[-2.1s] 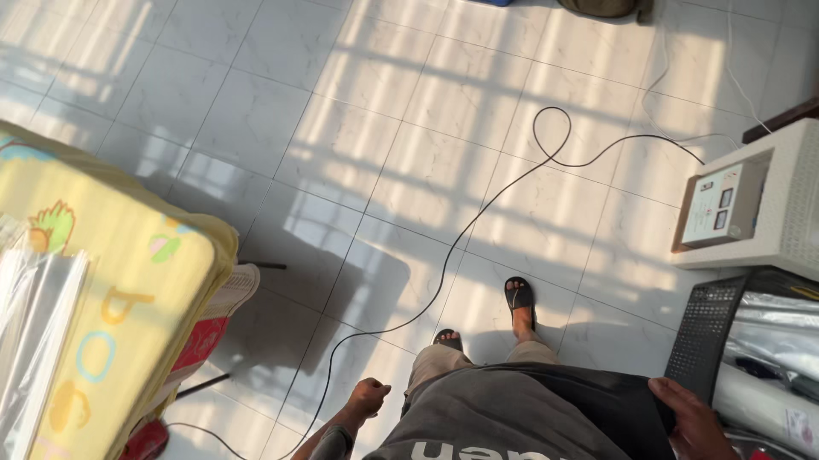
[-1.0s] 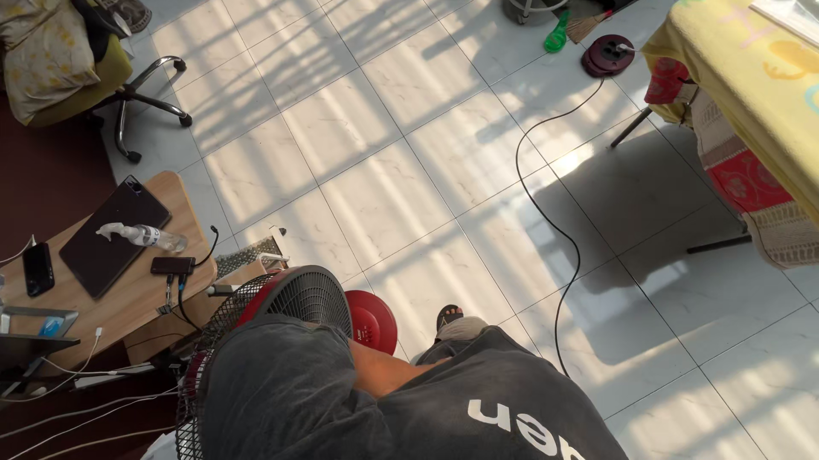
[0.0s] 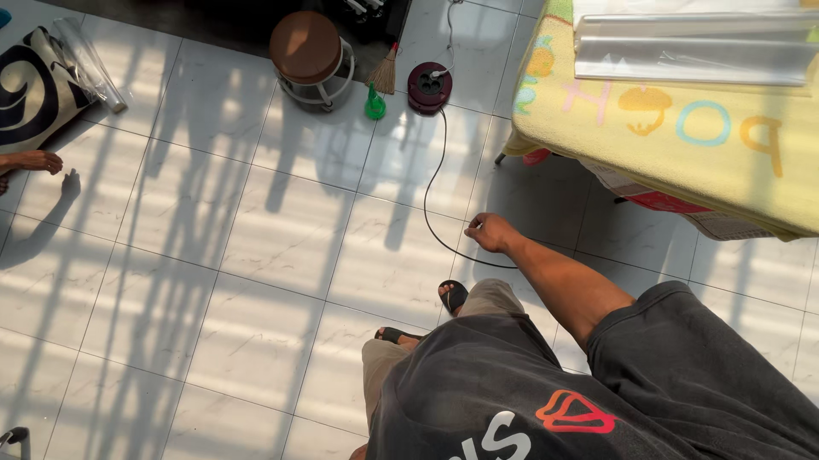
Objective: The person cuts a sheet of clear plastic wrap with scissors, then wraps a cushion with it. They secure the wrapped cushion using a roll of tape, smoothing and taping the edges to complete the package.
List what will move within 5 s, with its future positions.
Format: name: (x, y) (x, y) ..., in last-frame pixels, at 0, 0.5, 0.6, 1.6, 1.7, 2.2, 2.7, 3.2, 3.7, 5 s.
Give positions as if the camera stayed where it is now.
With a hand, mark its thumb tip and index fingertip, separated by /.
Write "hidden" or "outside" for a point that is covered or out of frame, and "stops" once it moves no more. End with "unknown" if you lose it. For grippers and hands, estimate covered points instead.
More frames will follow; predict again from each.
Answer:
black-handled scissors: hidden outside outside outside outside outside (129, 20) outside outside outside
left hand: (388, 410)/(388, 414) (174, 262)/(173, 267) (143, 231)/(148, 239) (3, 98)/(28, 120) outside/(7, 98) (7, 77)/(11, 80) (218, 110)/(212, 117) (352, 65)/(345, 75) outside outside
right hand: (465, 232)/(472, 231) (345, 190)/(353, 198) (330, 185)/(339, 193) (153, 86)/(179, 95) (132, 91)/(160, 101) (130, 141)/(166, 155) (199, 90)/(202, 81) (342, 72)/(360, 81) outside outside

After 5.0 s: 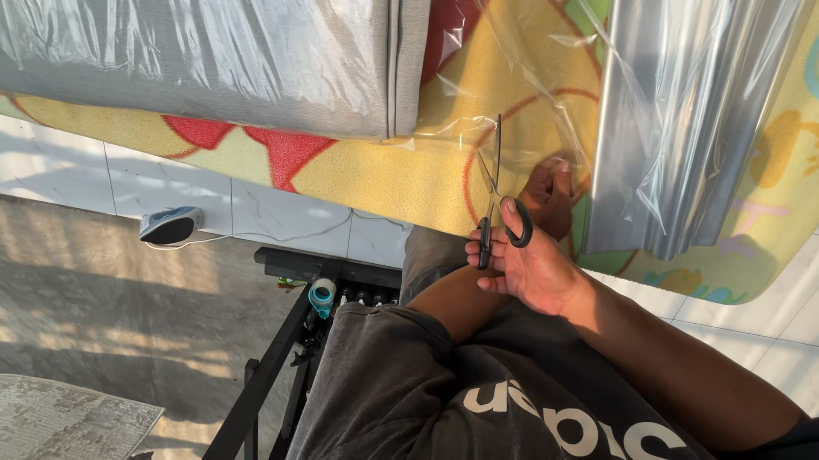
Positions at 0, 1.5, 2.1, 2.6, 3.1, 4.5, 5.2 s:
black-handled scissors: (495, 204) (512, 222) (514, 146) (534, 58) outside (563, 153) (517, 148)
left hand: (571, 178)/(560, 173) (581, 155)/(593, 158) (580, 160)/(585, 165) (594, 173)/(588, 176) (585, 149)/(588, 168) (589, 177)/(590, 182) (589, 187)/(588, 188)
right hand: (512, 204)/(471, 240) (542, 233)/(491, 260) (521, 170)/(494, 186) (533, 83)/(508, 112) outside (593, 158)/(549, 210) (517, 167)/(504, 199)

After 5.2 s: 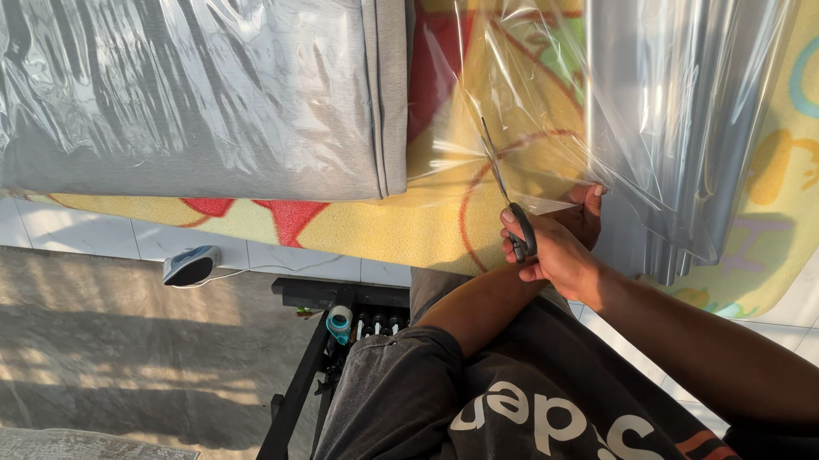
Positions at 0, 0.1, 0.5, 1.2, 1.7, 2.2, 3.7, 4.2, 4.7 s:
black-handled scissors: (507, 198) (506, 203) (499, 178) (507, 22) outside outside (805, 133) stops
roll of clear plastic wrap: (676, 134) (676, 134) (676, 134) (676, 134) (676, 134) (676, 134) (648, 134) (624, 129) (587, 109)
left hand: (589, 214)/(588, 214) (590, 214)/(588, 214) (595, 211)/(592, 210) (601, 214)/(596, 210) (609, 216)/(603, 221) (589, 205)/(573, 199) (460, 286)/(459, 266) (593, 182)/(563, 156) (597, 155)/(558, 147)
right hand: (509, 216)/(501, 242) (509, 216)/(500, 239) (495, 198)/(497, 216) (509, 29)/(500, 73) outside outside (657, 223)/(709, 193) (579, 242)/(600, 204) (562, 228)/(593, 188)

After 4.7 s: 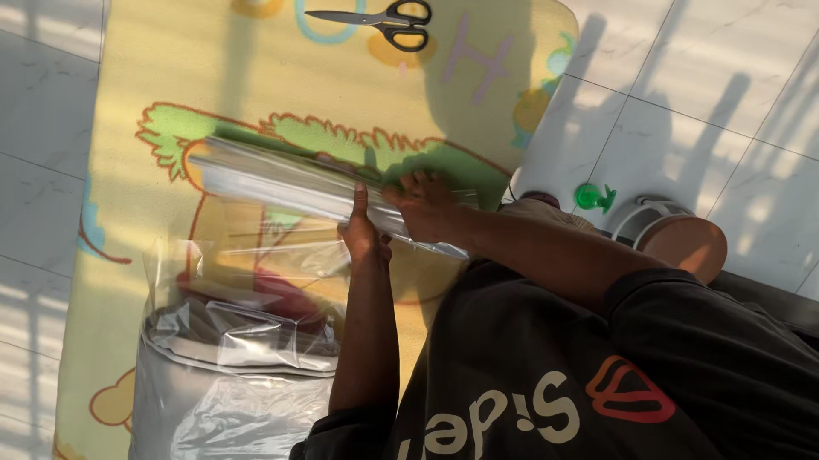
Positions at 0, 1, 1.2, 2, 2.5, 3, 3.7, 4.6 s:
roll of clear plastic wrap: (326, 194) outside outside outside outside hidden hidden outside
left hand: (359, 193)/(361, 206) outside outside outside outside outside unknown
right hand: (416, 227)/(389, 195) outside outside outside outside outside outside outside

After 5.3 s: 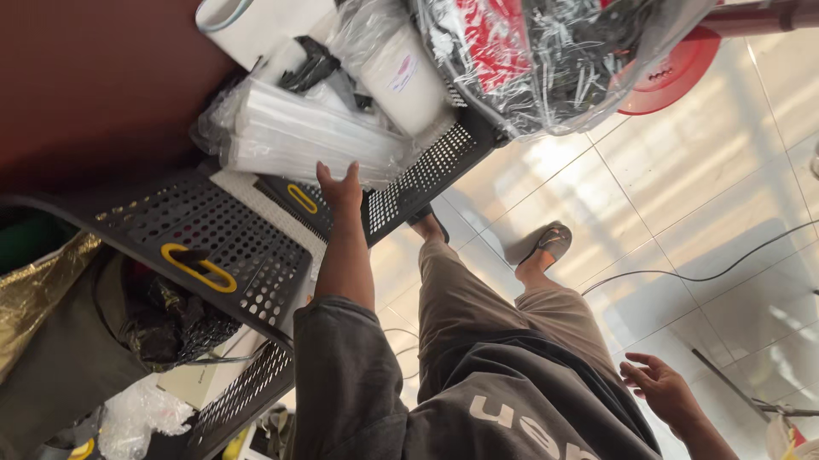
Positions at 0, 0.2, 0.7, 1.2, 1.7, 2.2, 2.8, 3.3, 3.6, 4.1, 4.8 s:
roll of clear plastic wrap: (314, 138) (330, 166) hidden hidden hidden hidden hidden hidden hidden hidden hidden
left hand: (359, 160)/(324, 162) (431, 229)/(414, 221) (784, 307)/(765, 284) outside outside outside outside outside outside outside outside
right hand: (622, 359)/(622, 352) (644, 380)/(634, 372) (754, 398)/(734, 394) outside outside outside outside outside outside outside outside

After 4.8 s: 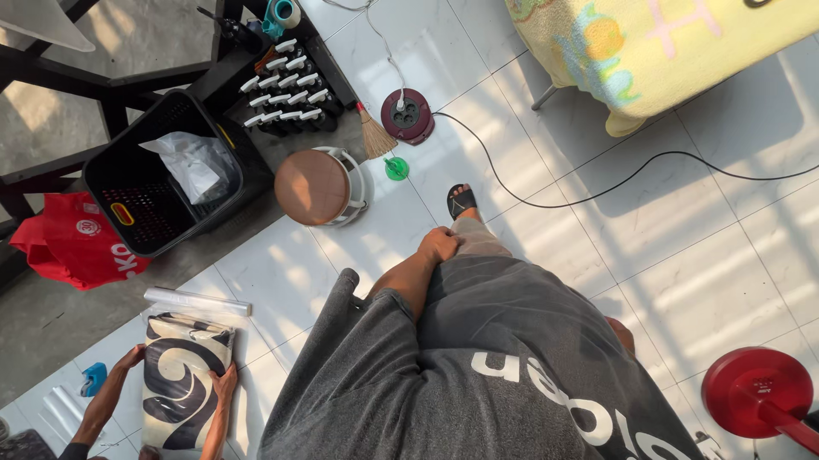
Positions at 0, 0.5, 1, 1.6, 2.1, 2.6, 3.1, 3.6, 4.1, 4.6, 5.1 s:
turquoise tape dispenser with tape roll: (282, 15) (282, 15) (282, 15) (282, 15) (282, 15) (281, 10) outside outside outside outside outside
left hand: (460, 236)/(451, 233) (412, 147)/(406, 151) (415, 176)/(416, 185) (342, 62)/(352, 72) (289, 11)/(292, 25) (287, 1)/(295, 44) outside/(302, 3) outside outside outside outside
right hand: (607, 308)/(606, 310) (574, 160)/(579, 163) (460, 2)/(462, 3) outside outside outside outside outside outside outside outside

